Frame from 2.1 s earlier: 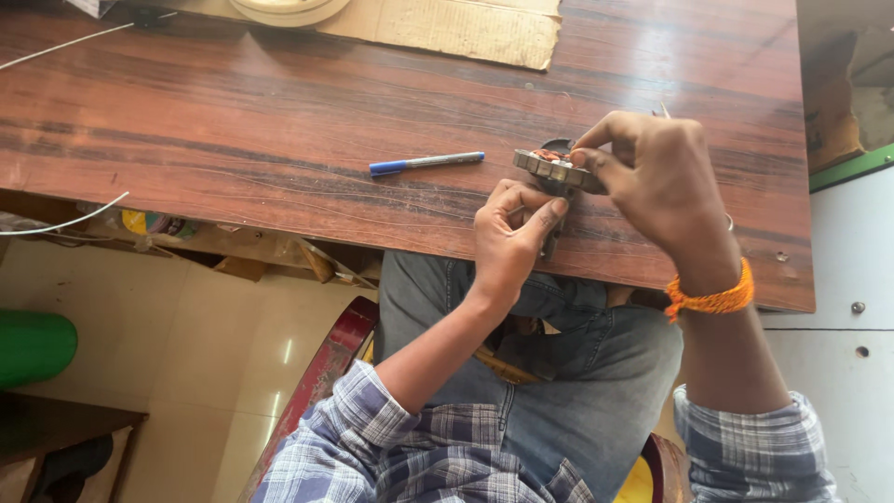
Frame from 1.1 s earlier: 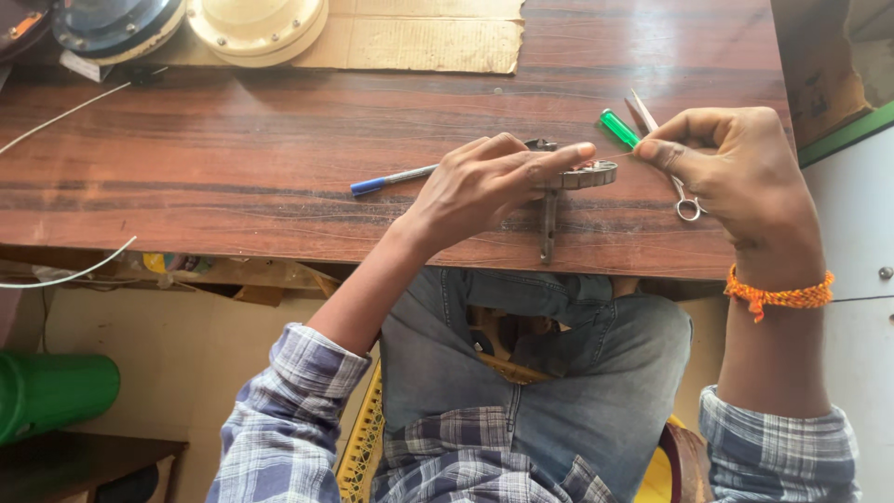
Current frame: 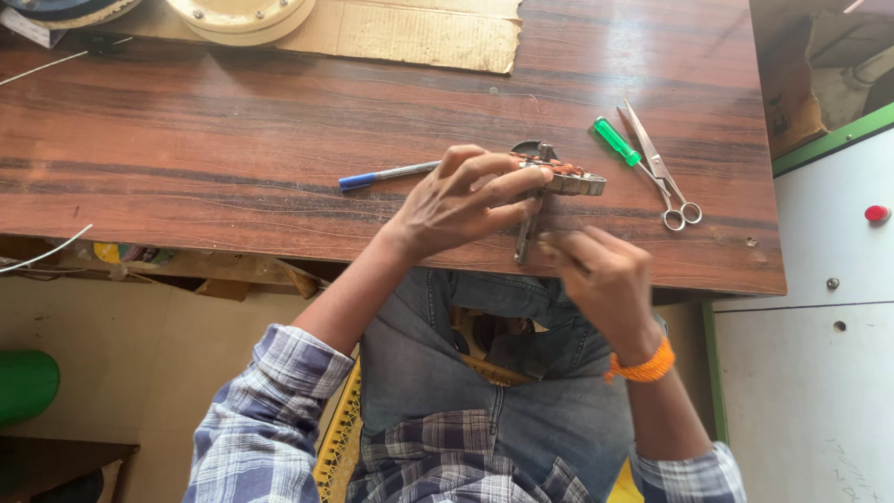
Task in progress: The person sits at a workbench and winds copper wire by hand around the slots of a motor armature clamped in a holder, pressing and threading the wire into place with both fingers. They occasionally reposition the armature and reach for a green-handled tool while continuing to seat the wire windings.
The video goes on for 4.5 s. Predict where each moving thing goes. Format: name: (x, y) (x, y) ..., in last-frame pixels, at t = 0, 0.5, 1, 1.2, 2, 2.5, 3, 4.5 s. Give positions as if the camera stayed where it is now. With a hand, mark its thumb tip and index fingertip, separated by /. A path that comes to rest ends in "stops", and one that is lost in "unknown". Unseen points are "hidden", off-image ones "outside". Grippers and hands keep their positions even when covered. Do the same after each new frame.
thin copper wire strand: (543, 238) (549, 163) (552, 152) (549, 155) (618, 156) (577, 193) (541, 232) (592, 143)
left hand: (518, 212)/(536, 208) (540, 204)/(533, 207) (544, 199)/(538, 205) (543, 204)/(540, 205) (536, 189)/(560, 166) (535, 193)/(564, 119) (529, 205)/(574, 198) (550, 196)/(541, 196)
right hand: (548, 244)/(549, 235) (557, 159)/(565, 152) (560, 153)/(558, 149) (559, 154)/(557, 151) (631, 150)/(633, 150) (595, 204)/(590, 197) (545, 242)/(544, 234) (604, 142)/(607, 133)

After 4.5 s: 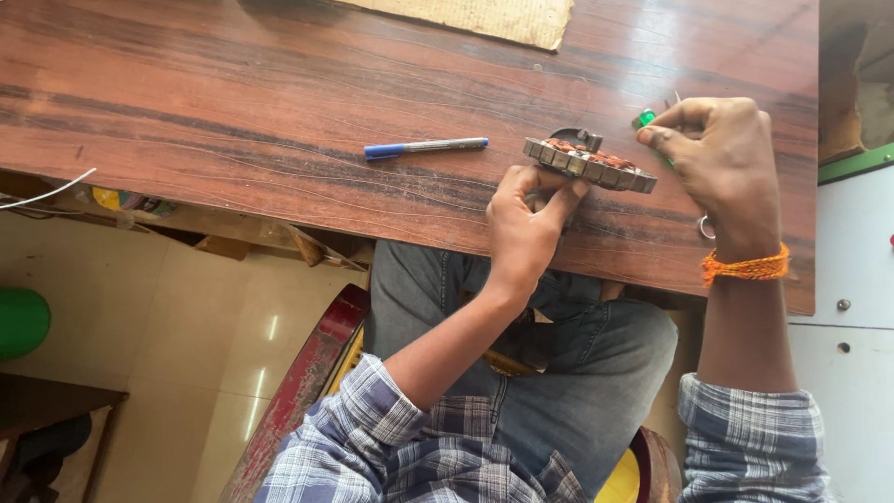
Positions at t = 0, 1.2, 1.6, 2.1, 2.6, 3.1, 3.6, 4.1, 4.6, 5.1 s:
thin copper wire strand: (633, 137) (579, 226) (553, 234) (554, 241) (619, 217) (598, 137) (651, 154) (567, 211) (551, 225) (589, 248)
left hand: (581, 189)/(571, 187) (568, 187)/(603, 147) (547, 179)/(588, 159) (539, 202)/(586, 205) (573, 213)/(569, 203) (569, 185)/(563, 190) (567, 189)/(626, 136) (571, 187)/(607, 129) (542, 194)/(588, 198) (547, 209)/(557, 198)
right hand: (645, 136)/(649, 127) (594, 240)/(584, 230) (566, 252)/(558, 241) (563, 256)/(558, 248) (631, 220)/(640, 211) (610, 131)/(613, 126) (669, 157)/(667, 157) (576, 226)/(571, 221) (566, 237)/(561, 230) (603, 254)/(606, 240)

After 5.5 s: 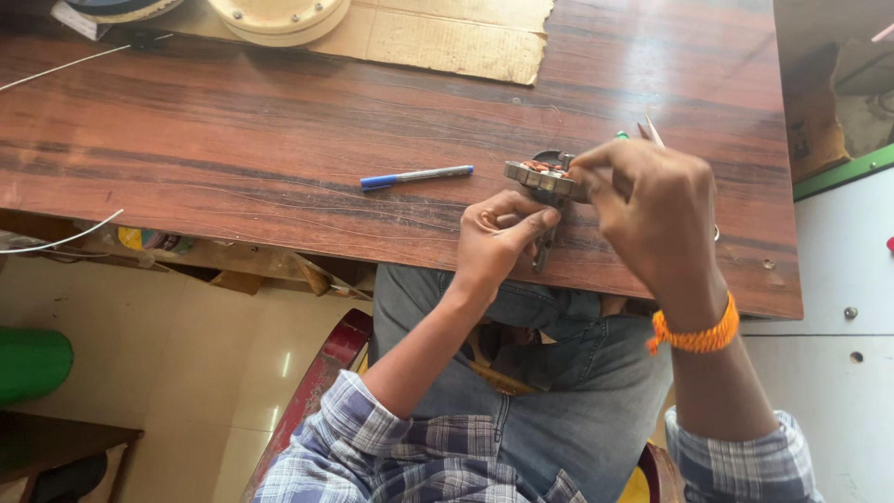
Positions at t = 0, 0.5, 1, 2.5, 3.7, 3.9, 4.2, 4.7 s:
motor armature with copper windings and shaft: (555, 180) (566, 182) (557, 182) (575, 190) (566, 195) stops
thin copper wire strand: (568, 172) (579, 161) (567, 161) (576, 169) (588, 174) (602, 187) (623, 194) (549, 246)
left hand: (555, 215)/(549, 217) (563, 198)/(560, 204) (551, 193)/(542, 202) (549, 206)/(565, 176) (531, 224)/(561, 184) (530, 215)/(552, 178) (532, 212)/(551, 178) (537, 216)/(559, 178)
right hand: (582, 169)/(584, 160) (585, 156)/(586, 154) (574, 159)/(576, 158) (581, 169)/(579, 169) (603, 170)/(604, 171) (620, 188)/(620, 185) (648, 203)/(644, 199) (563, 262)/(559, 247)

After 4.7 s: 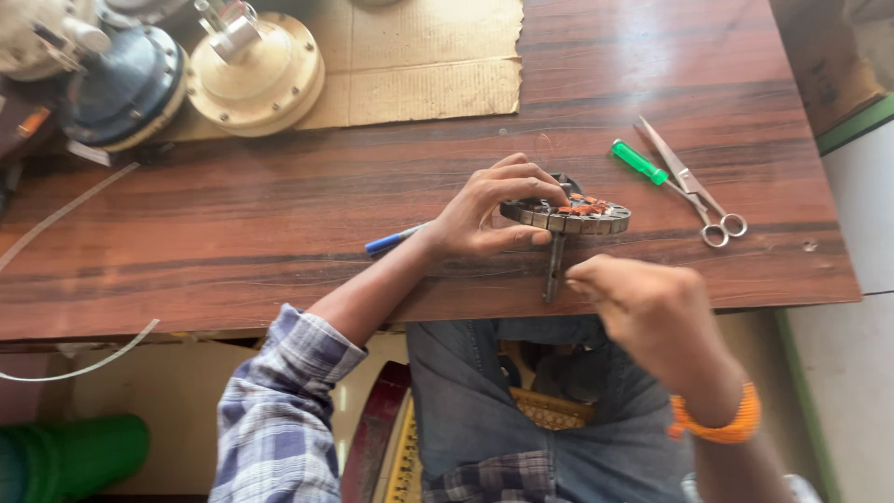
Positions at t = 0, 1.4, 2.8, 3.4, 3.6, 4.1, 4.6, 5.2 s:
motor armature with copper windings and shaft: (566, 214) (552, 210) (547, 204) (557, 201) (565, 206) stops
thin copper wire strand: (566, 272) (542, 289) (535, 189) (588, 187) (584, 181) (609, 178) (585, 226) (552, 254)
left hand: (547, 245)/(562, 199) (527, 267)/(557, 256) (542, 240)/(538, 252) (547, 217)/(533, 225) (536, 212)/(540, 187) (551, 232)/(578, 163) (553, 228)/(579, 192) (544, 225)/(577, 182)
right hand: (584, 286)/(576, 272) (558, 298)/(551, 290) (543, 187)/(544, 181) (596, 187)/(596, 187) (592, 181)/(592, 185) (622, 175)/(621, 170) (590, 229)/(593, 221) (572, 265)/(559, 256)

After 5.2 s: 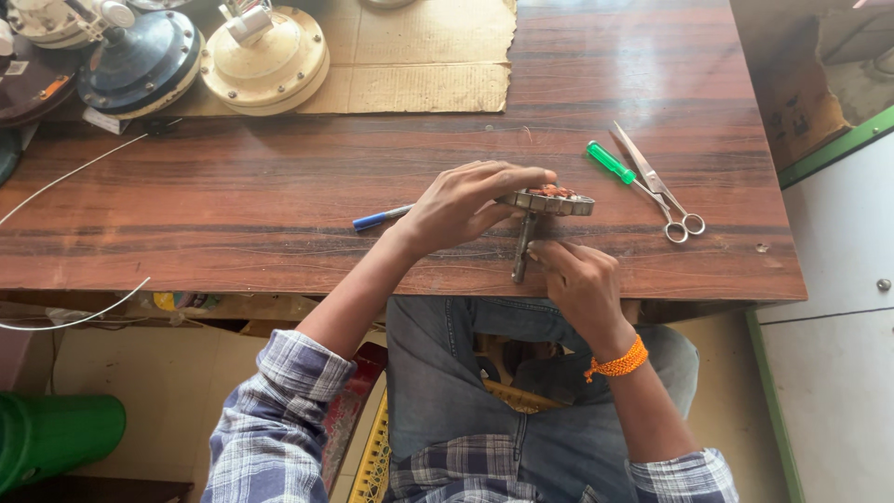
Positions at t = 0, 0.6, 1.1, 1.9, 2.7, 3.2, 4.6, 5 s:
thin copper wire strand: (529, 246) (551, 242) (554, 171) (603, 174) (552, 245) (540, 262) (548, 177) (573, 166)
left hand: (522, 217)/(553, 176) (531, 242)/(524, 234) (540, 206)/(536, 217) (542, 212)/(578, 174) (533, 215)/(564, 182) (532, 235)/(555, 189) (550, 238)/(553, 241) (549, 212)/(546, 222)
right hand: (547, 258)/(535, 248) (563, 251)/(560, 239) (563, 170)/(564, 171) (616, 170)/(613, 174) (567, 260)/(554, 250) (559, 274)/(548, 267) (559, 172)/(554, 169) (582, 163)/(586, 158)

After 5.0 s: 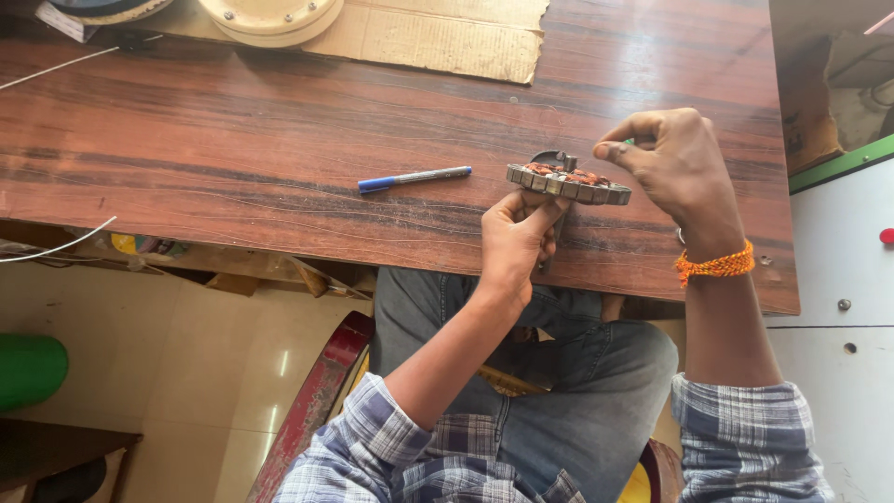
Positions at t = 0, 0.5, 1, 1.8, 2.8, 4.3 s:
thin copper wire strand: (592, 154) (635, 156) (584, 218) (570, 263) (596, 153) (559, 250)
left hand: (562, 198)/(555, 208) (566, 208)/(601, 146) (558, 206)/(587, 147) (545, 234)/(548, 227) (559, 195)/(538, 192) (551, 205)/(619, 120)
right hand: (601, 151)/(606, 147) (648, 151)/(650, 148) (595, 232)/(593, 228) (585, 276)/(585, 267) (605, 149)/(610, 145) (570, 260)/(563, 254)

